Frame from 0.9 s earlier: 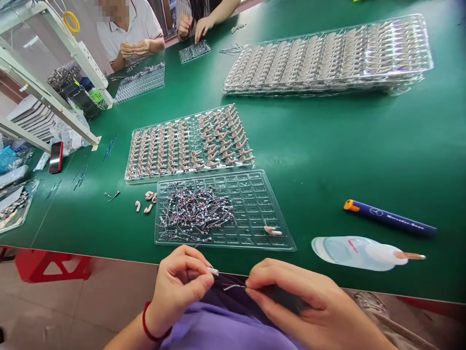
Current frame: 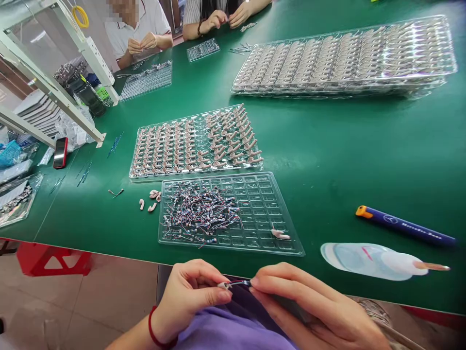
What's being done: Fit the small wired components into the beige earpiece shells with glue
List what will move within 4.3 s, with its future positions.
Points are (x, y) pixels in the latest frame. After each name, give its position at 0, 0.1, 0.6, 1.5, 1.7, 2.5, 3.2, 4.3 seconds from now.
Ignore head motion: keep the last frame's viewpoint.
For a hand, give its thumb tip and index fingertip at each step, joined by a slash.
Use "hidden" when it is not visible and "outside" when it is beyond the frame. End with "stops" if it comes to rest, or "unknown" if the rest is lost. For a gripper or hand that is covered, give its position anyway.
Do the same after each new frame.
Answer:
beige earpiece shell: (223, 286) (223, 285) (228, 287) (233, 297) (232, 301) (230, 299) stops
small wired component: (241, 283) (241, 284) (241, 286) (243, 291) (241, 293) (247, 290) (246, 294) (260, 290)
left hand: (234, 300)/(226, 287) (234, 300)/(226, 288) (236, 298)/(234, 289) (239, 291)/(239, 297) (239, 292)/(236, 298) (237, 289)/(234, 294) (239, 293)/(236, 291) (237, 301)/(233, 285)
right hand: (263, 294)/(255, 294) (262, 294)/(254, 293) (260, 297)/(249, 298) (257, 291)/(245, 299) (253, 293)/(243, 302) (257, 290)/(251, 295) (263, 295)/(256, 302) (280, 293)/(272, 296)

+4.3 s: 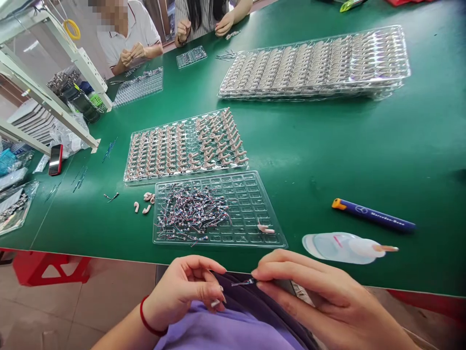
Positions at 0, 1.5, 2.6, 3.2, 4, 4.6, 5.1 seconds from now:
beige earpiece shell: (218, 295) (224, 287) (223, 291) (222, 290) (222, 292) (222, 293) (224, 290)
small wired component: (246, 282) (235, 280) stops
left hand: (226, 294)/(224, 280) (228, 282)/(224, 290) (227, 277)/(226, 290) (227, 276)/(224, 287) (228, 278)/(223, 288) stops
right hand: (264, 284)/(257, 287) (249, 282)/(237, 285) (248, 286)/(237, 291) (245, 282)/(235, 288) stops

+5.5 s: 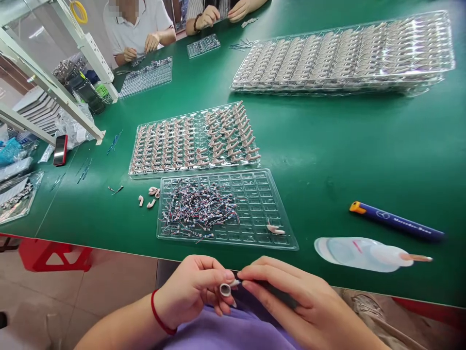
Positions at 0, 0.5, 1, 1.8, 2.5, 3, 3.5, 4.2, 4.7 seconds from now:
beige earpiece shell: (227, 288) (228, 287) (228, 287) (228, 283) (232, 283) (228, 278) (233, 281) (236, 291) (237, 293)
small wired component: (239, 282) (238, 282) (238, 277) (238, 272) (237, 270) (233, 271) (238, 277) (243, 291) (244, 295)
left hand: (235, 275)/(227, 284) (235, 274)/(227, 283) (237, 271)/(226, 281) (235, 266)/(227, 277) (237, 270)/(231, 277) (234, 264)/(226, 272) (235, 280)/(234, 281) (239, 290)/(237, 292) (238, 296)/(240, 297)
right hand: (250, 281)/(239, 288) (246, 279)/(235, 287) (241, 279)/(233, 281) (242, 275)/(237, 272) (244, 291)/(238, 302) (238, 290)/(229, 296) (246, 276)/(235, 276) (251, 291)/(238, 291) (253, 298)/(245, 298)

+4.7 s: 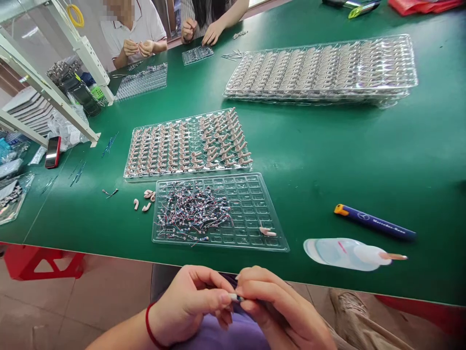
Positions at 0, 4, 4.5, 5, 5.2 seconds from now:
beige earpiece shell: (232, 297) (205, 259) (205, 259) (209, 277) (215, 284)
left hand: (234, 300)/(235, 300) (199, 265)/(206, 260) (199, 265)/(206, 261) (202, 281)/(210, 269) (216, 283)/(218, 288)

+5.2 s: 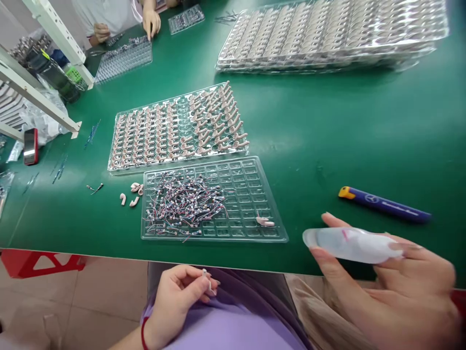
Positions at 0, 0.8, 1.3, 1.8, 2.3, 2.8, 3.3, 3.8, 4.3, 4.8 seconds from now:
beige earpiece shell: (208, 280) (215, 278) (216, 277) (189, 249) (181, 131) (179, 136) hidden hidden hidden hidden
beige earpiece shell: (141, 190) (141, 190) (141, 190) (141, 190) hidden hidden hidden (137, 193) (124, 201) (197, 254)
small wired component: hidden hidden hidden hidden hidden hidden hidden (213, 207) (213, 221) (216, 251)
left hand: (209, 280)/(211, 283) (218, 275)/(221, 285) (220, 272)/(222, 278) (195, 257)/(188, 254) (185, 129)/(183, 130) (179, 133)/(183, 135) (162, 156)/(164, 156) (136, 197)/(138, 195) (131, 205)/(134, 205) (204, 266)/(196, 250)

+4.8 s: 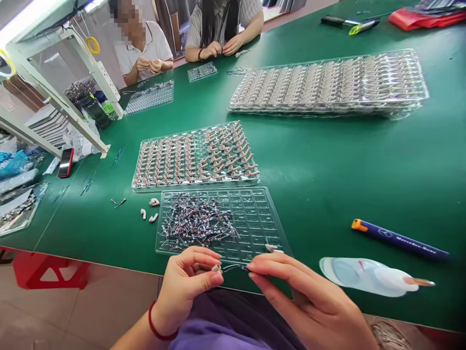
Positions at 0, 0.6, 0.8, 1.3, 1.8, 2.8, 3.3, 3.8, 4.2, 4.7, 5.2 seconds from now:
beige earpiece shell: (216, 269) (220, 275) (221, 275) (221, 276) (221, 277) (222, 277) (223, 278) (226, 280) (232, 286) (240, 291) (241, 292)
small wired component: (237, 266) (238, 272) (241, 284) (242, 284) (246, 280) (243, 284) (243, 283) (244, 284) (243, 286) (247, 290) (249, 291)
left hand: (224, 281)/(216, 265) (233, 283)/(231, 270) (241, 289)/(238, 283) (221, 282)/(215, 272) (225, 277)/(221, 272) (225, 280)/(221, 274) (227, 280)/(223, 276) (229, 285)/(226, 277) (237, 287)/(235, 286) (245, 294)/(238, 293) (247, 297)/(241, 295)
right hand: (258, 276)/(252, 274) (252, 280)/(247, 278) (247, 286)/(244, 288) (259, 288)/(257, 293) (273, 292)/(265, 296) (277, 301)/(252, 298) (277, 300)/(256, 299) (280, 301)/(255, 301) (269, 293)/(249, 296) (252, 289)/(249, 291) (255, 289)/(248, 295)

